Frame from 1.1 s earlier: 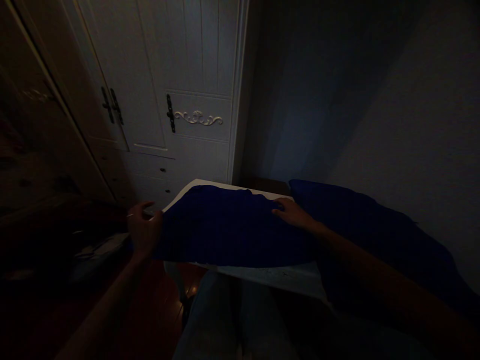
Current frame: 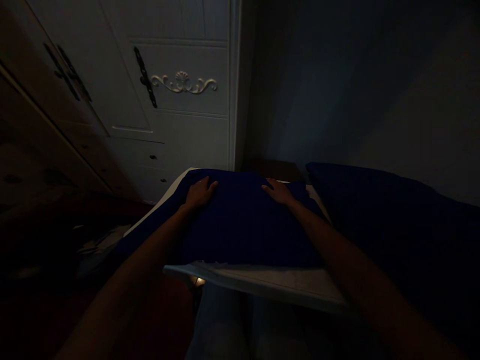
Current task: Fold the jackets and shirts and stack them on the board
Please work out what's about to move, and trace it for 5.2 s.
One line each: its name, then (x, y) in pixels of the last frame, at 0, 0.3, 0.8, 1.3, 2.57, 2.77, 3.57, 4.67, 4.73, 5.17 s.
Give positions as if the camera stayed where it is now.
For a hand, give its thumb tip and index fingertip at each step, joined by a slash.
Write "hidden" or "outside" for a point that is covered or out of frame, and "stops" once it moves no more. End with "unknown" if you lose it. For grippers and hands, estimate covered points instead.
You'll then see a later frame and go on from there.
blue garment with white trim: (236, 220) (236, 220) (236, 220) (236, 220) (237, 220) (238, 219) (240, 215) (234, 240) stops
left hand: (217, 182)/(211, 178) (189, 173)/(189, 170) (214, 177)/(212, 182) (260, 193)/(253, 183) (272, 169)/(269, 170) (275, 170)/(271, 170) (196, 188)/(189, 192) unknown
right hand: (262, 185)/(264, 179) (288, 171)/(281, 170) (261, 191)/(256, 181) (266, 273)/(266, 238) (288, 240)/(284, 240) (290, 239)/(287, 238) (285, 210)/(289, 197) (259, 250)/(254, 222) (259, 252)/(253, 225) (245, 284)/(244, 283)

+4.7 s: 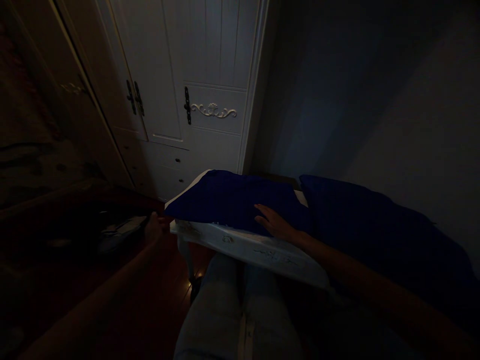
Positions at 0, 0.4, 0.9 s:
right hand: (254, 218)/(252, 207) (244, 229)/(243, 236) (234, 239)/(233, 241)

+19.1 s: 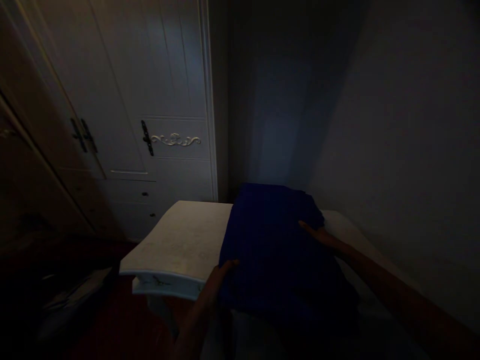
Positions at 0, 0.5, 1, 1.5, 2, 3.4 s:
stack of folded blue garments: (277, 250) (185, 248) (170, 247) stops

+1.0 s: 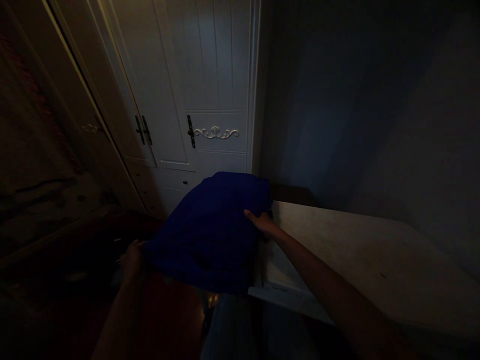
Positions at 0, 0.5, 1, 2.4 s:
left hand: (141, 240)/(143, 242) (258, 240)/(240, 207) (257, 228)/(251, 209) (255, 228)/(253, 215)
right hand: (245, 210)/(253, 211) (275, 217)/(276, 214) (311, 220)/(307, 222) (306, 223)/(304, 225)

